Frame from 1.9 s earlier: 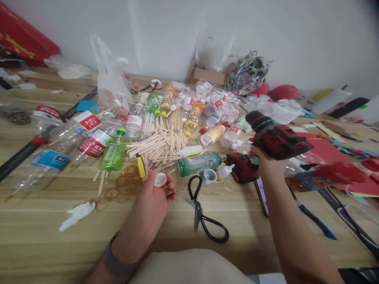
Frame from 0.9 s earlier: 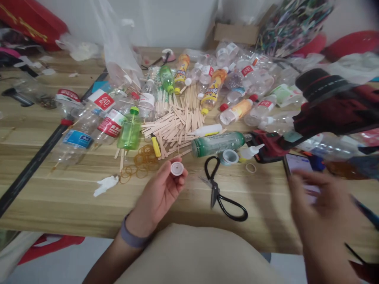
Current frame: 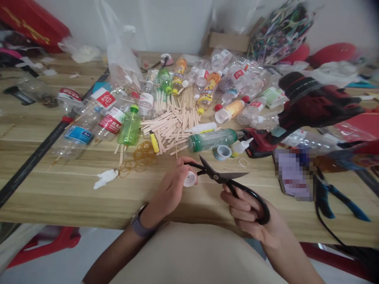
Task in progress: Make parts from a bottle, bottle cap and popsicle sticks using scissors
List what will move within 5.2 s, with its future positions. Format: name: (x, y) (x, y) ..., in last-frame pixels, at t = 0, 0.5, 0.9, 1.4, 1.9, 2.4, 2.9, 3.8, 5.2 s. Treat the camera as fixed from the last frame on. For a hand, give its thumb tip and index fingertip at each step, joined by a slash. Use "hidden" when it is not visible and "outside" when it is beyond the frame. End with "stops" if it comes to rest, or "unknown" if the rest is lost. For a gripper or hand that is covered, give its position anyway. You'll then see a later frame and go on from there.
white bottle cap: (189, 179) (190, 177) (186, 170) (186, 173) (186, 175) (184, 178) (184, 178) (185, 177) (187, 174)
black scissors: (220, 178) (218, 176) (228, 183) (213, 184) (213, 185) (210, 187) (212, 187) (211, 186) (213, 184)
left hand: (188, 167)/(195, 185) (187, 160)/(196, 184) (180, 157)/(192, 172) (183, 161)/(192, 169) (180, 163)/(192, 175) (181, 161)/(183, 185) (179, 161)/(182, 185) (181, 160)/(184, 185) (181, 161)/(190, 177)
right hand: (240, 192)/(231, 196) (201, 181)/(199, 166) (219, 185)/(212, 169) (224, 187)/(215, 175) (231, 184)/(215, 177) (228, 188)/(213, 180) (225, 186)/(214, 178) (223, 183)/(216, 183) (214, 193)/(212, 178)

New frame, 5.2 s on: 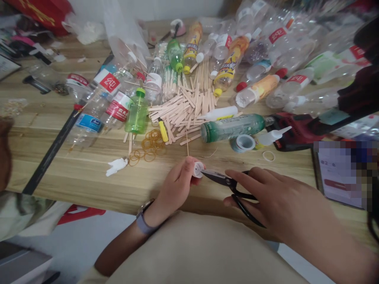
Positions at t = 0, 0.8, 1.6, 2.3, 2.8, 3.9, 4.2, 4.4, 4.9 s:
black scissors: (230, 182) (229, 181) (228, 185) (227, 186) (226, 179) (224, 183) stops
left hand: (192, 155)/(202, 172) (194, 153)/(196, 182) (196, 156)/(196, 186) (204, 162)/(206, 169) (195, 156)/(204, 165) (196, 155)/(202, 172) (191, 157)/(198, 175) (193, 155)/(201, 175) (188, 152)/(198, 172)
right hand: (230, 195)/(228, 174) (241, 180)/(234, 176) (236, 184)/(233, 183) (230, 187)/(234, 186) (232, 182)/(233, 175) (228, 182)/(232, 183) (226, 181)/(232, 185) stops

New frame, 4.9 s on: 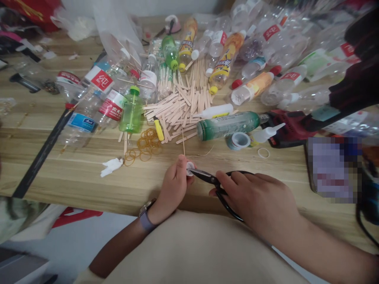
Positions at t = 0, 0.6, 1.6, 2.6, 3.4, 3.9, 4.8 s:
right hand: (219, 180)/(224, 184) (219, 184)/(224, 176) (215, 180)/(225, 179) (215, 186)/(225, 179) (214, 183)/(226, 183) (216, 188)/(227, 180) (211, 181)/(223, 183)

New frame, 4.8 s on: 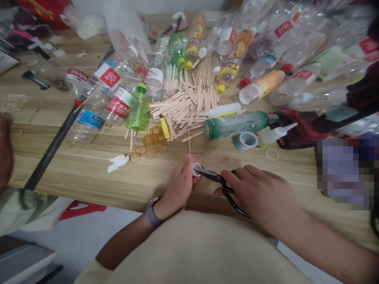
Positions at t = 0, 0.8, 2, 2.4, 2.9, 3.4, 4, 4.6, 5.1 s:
white bottle cap: (197, 170) (197, 169) (199, 177) (199, 177) (201, 173) (185, 166) (164, 161) (147, 165) (167, 168)
black scissors: (223, 179) (225, 178) (227, 183) (235, 184) (231, 184) (246, 179) (256, 174) (169, 195) (208, 187)
left hand: (192, 151)/(201, 171) (194, 151)/(200, 170) (198, 159)/(196, 180) (197, 157)/(202, 182) (197, 158)/(205, 168) (186, 168)/(186, 166) (164, 162)/(166, 155) (148, 168)/(147, 160) (167, 168)/(167, 164)
right hand: (217, 180)/(230, 183) (221, 190)/(232, 180) (226, 185)/(233, 183) (227, 193)/(236, 182) (227, 199)/(234, 180) (241, 187)/(248, 176) (263, 180)/(257, 167) (172, 198)/(161, 179) unknown

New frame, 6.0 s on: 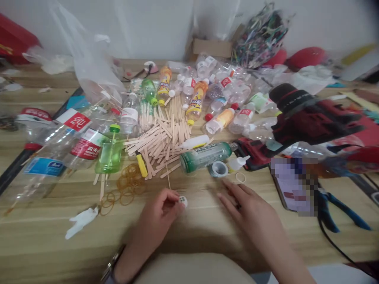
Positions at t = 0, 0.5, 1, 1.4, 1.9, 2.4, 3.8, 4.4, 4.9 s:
white bottle cap: (183, 202) (187, 200) (190, 198) (190, 198) (190, 198) (190, 198) hidden hidden hidden
black scissors: (232, 197) (243, 204) (243, 204) (243, 204) (240, 204) (241, 200) (202, 207) (202, 211) (204, 212)
plastic bottle with dark green label: (207, 156) (207, 156) (206, 144) (192, 205) (174, 206) (176, 203) (167, 192) (168, 195) (174, 201)
left hand: (182, 201)/(178, 204) (197, 189)/(194, 189) (197, 162)/(191, 146) (193, 221)/(188, 190) (183, 199)/(181, 187) (181, 199)/(180, 188) (165, 181)/(160, 172) (166, 188)/(156, 175) (177, 198)/(164, 179)
right hand: (222, 191)/(221, 181) (240, 176)/(244, 170) (245, 190)/(245, 184) (217, 195)/(221, 168) (240, 205)/(233, 191) (249, 207)/(241, 193) (202, 224)/(199, 195) (205, 226)/(198, 199) (205, 223)/(197, 198)

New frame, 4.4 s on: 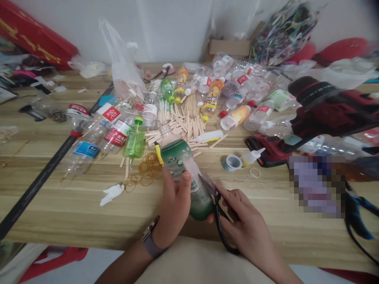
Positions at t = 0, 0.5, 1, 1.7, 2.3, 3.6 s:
black scissors: (216, 196) (218, 195) (219, 194) (220, 201) (250, 195) (260, 203)
plastic bottle with dark green label: (186, 176) (192, 180) (192, 179) (192, 178) (192, 180) (201, 190)
left hand: (185, 169)/(175, 161) (195, 176)/(182, 163) unknown
right hand: (219, 208)/(212, 184) (219, 204)/(212, 181) (220, 204)/(212, 183) (224, 214)/(203, 198) (251, 203)/(249, 188) (212, 187)/(214, 197)

